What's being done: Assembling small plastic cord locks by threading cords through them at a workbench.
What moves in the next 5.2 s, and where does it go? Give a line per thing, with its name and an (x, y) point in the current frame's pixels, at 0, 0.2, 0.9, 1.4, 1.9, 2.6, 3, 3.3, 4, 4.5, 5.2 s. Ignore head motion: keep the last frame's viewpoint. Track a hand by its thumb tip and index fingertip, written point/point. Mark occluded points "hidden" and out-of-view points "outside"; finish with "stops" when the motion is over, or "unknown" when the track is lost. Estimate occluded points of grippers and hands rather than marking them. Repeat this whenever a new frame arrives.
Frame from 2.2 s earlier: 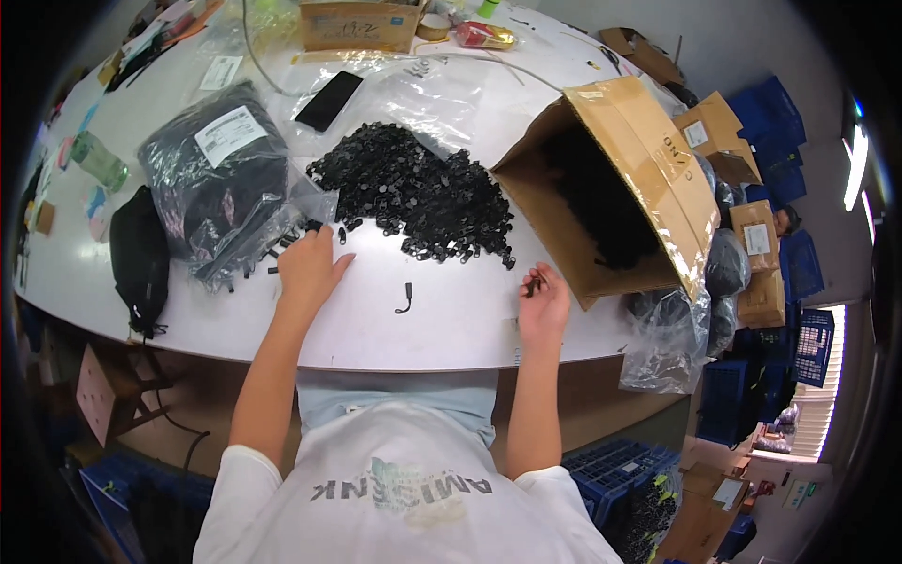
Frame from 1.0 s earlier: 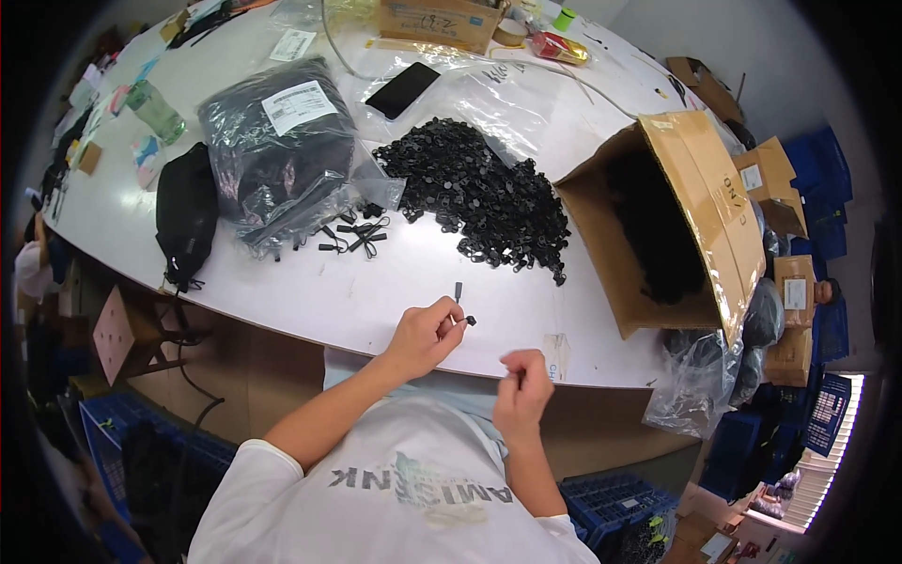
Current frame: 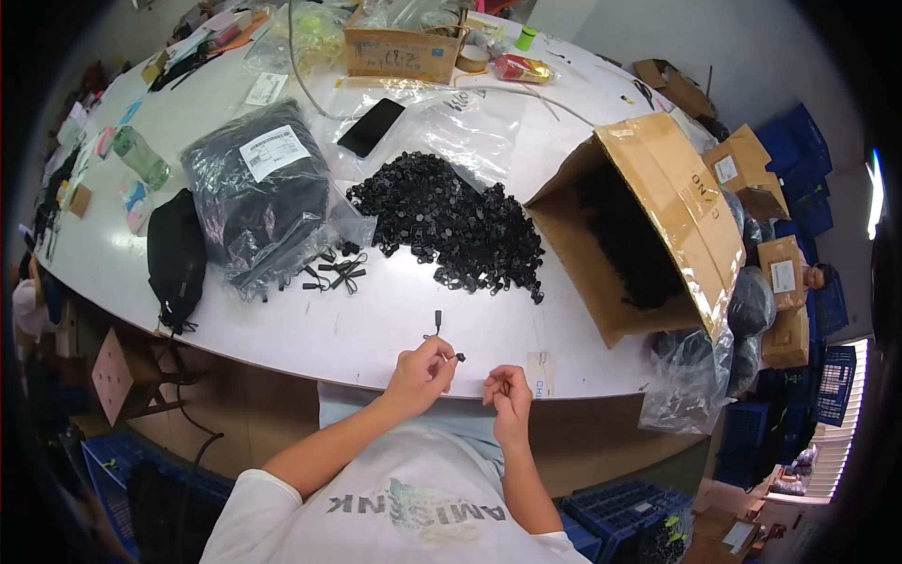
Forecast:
black cord pull with loop: (503, 388) (493, 385) (504, 389) (549, 399) hidden hidden hidden hidden hidden (424, 356) hidden
small black plastic cord lock: (459, 357) (463, 351) (440, 356) (414, 334) (416, 343) (413, 343) (425, 354) (417, 345) (424, 362) (407, 345) hidden
left hand: (456, 361)/(450, 360) (455, 357)/(450, 354) (434, 360)/(430, 358) (407, 340)/(404, 341) (409, 349)/(406, 348) (409, 353)/(404, 347) (417, 361)/(414, 356) (409, 353)/(407, 349) (415, 368)/(413, 364) (399, 347)/(397, 345) (408, 359)/(397, 366)
right hand: (497, 390)/(495, 371) (488, 391)/(487, 376) (504, 387)/(501, 354) (539, 387)/(552, 361) (522, 403)/(530, 383) (407, 385)/(406, 385) (419, 380)/(420, 378) (417, 381)/(417, 376) (424, 393)/(419, 385) (426, 363)/(429, 359) (418, 379)/(414, 369)

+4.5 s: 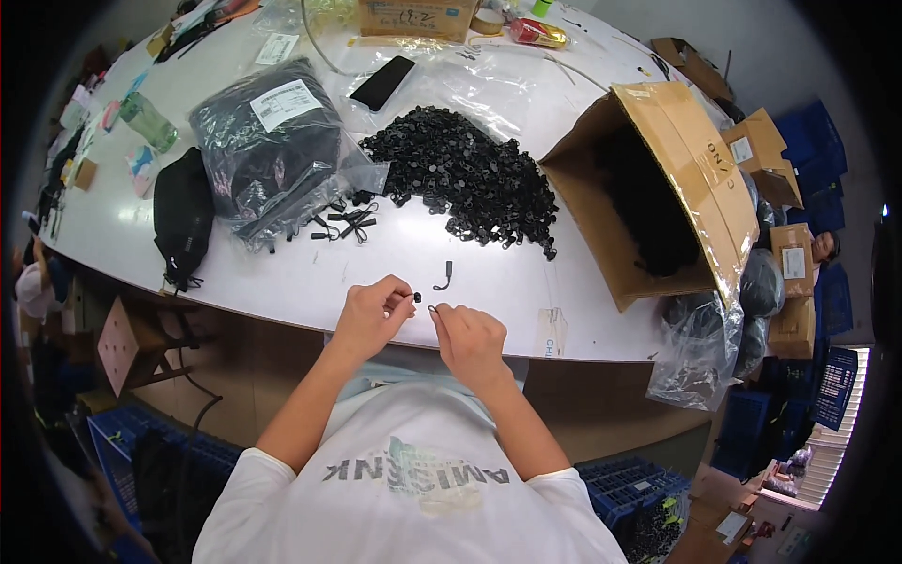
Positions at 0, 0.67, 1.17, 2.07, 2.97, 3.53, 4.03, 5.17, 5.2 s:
black cord pull with loop: (434, 309) hidden hidden (447, 341) (445, 346) (437, 344) (431, 342) (408, 353) (408, 351)
small black plastic cord lock: (417, 298) hidden hidden (433, 331) (433, 335) hidden hidden hidden hidden
left hand: (409, 299)/(407, 297) (417, 311)/(406, 318) (422, 321)/(413, 330) (429, 319)/(422, 338) (431, 327)/(442, 324) (425, 349)/(437, 342) (425, 332)/(426, 330) (401, 347)/(393, 347) (398, 343)/(388, 344)
right hand: (436, 316)/(439, 311) (427, 333)/(423, 322) (423, 338)/(432, 341) (437, 343)/(444, 339) (434, 348)/(438, 343) (440, 355)/(449, 355) (432, 346)/(443, 349) (415, 367)/(427, 370) (415, 368)/(426, 372)

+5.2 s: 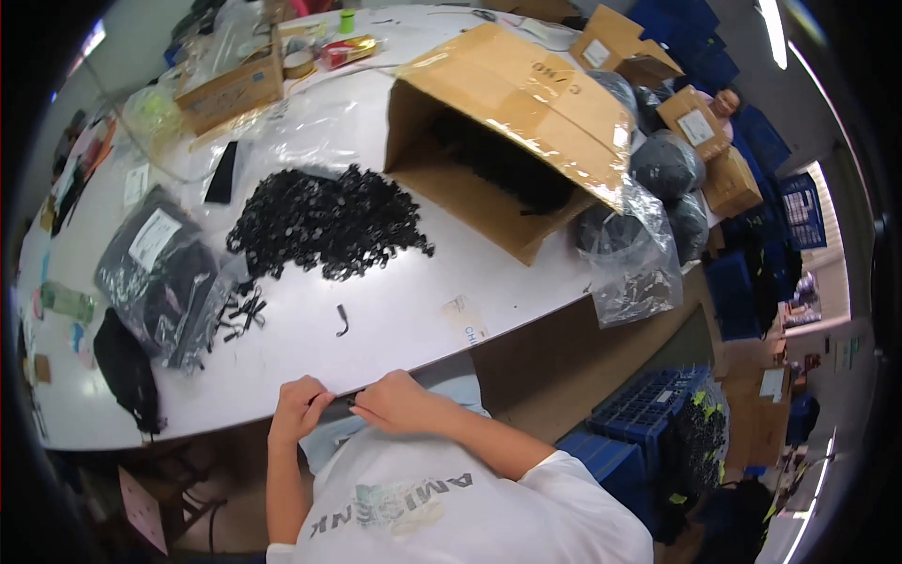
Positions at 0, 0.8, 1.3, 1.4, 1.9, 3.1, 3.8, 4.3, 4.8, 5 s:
black cord pull with loop: (342, 317) (342, 317) (363, 327) hidden hidden (344, 342) hidden hidden (365, 382) (368, 364)
small black plastic cord lock: hidden hidden hidden hidden hidden (332, 338) hidden hidden (350, 362) (356, 353)
left hand: (335, 397)/(328, 401) (306, 358)/(310, 360) (295, 329)/(290, 329) (287, 302)/(277, 294) (322, 279)/(298, 271) (338, 345)/(335, 342) (343, 357)/(340, 364) (351, 371)/(357, 390) (342, 349)/(343, 362) (353, 340)/(359, 339)
right hand: (359, 412)/(372, 410) (340, 336)/(354, 282) (364, 322)/(373, 313) (377, 327)/(382, 319) (414, 308)/(412, 304) (357, 343)/(357, 337) (362, 366)/(365, 364) (357, 388)/(367, 384) (361, 386)/(375, 383) (359, 371)/(362, 363)

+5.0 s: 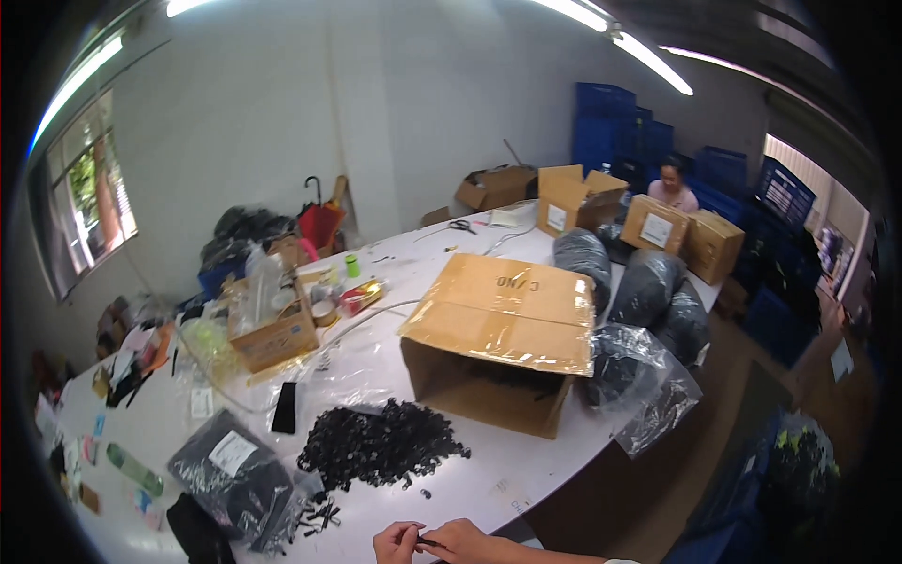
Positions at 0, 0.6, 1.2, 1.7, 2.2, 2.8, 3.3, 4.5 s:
black cord pull with loop: (428, 541) (438, 527) (448, 531) (439, 539) (437, 553) hidden hidden hidden
left hand: (415, 528)/(421, 527) (424, 526)/(424, 524) (443, 537)/(443, 529) (436, 537)/(434, 532) (421, 548)/(416, 557) (355, 544)/(363, 556) (313, 543)/(316, 555) outside
right hand: (423, 548)/(425, 543) (429, 531)/(436, 529) (448, 538)/(458, 534) (438, 550)/(444, 545) (442, 558)/(454, 555) (486, 432)/(484, 430) (560, 563)/(562, 556) (512, 556)/(514, 545)

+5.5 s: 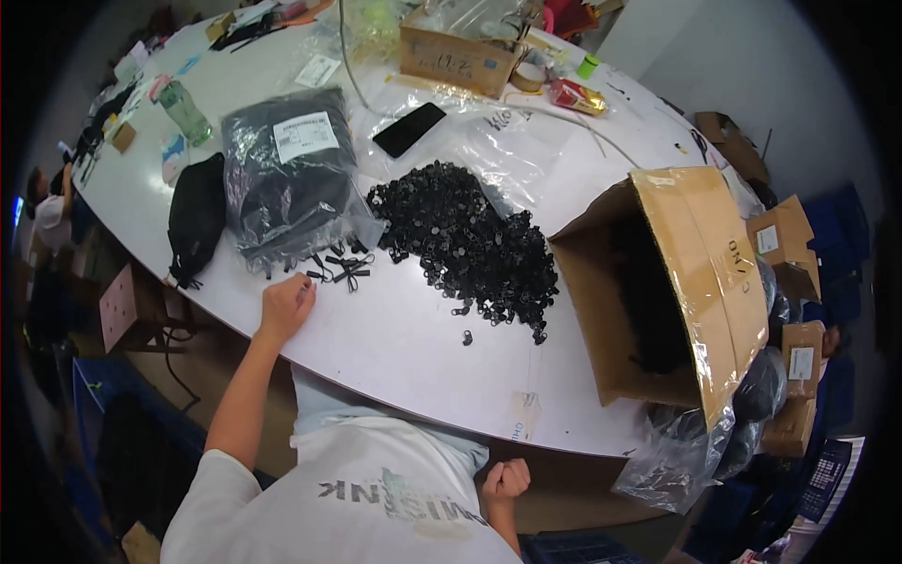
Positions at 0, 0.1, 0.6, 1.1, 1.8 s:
left hand: (310, 287)/(306, 288) (309, 291)/(304, 292) (302, 289)/(297, 292) (293, 299)/(288, 283) (304, 260)/(284, 247)
right hand: (503, 462)/(501, 474) (511, 461)/(506, 470) (397, 325)/(405, 304) (319, 313)/(330, 266) (304, 276)/(315, 239)

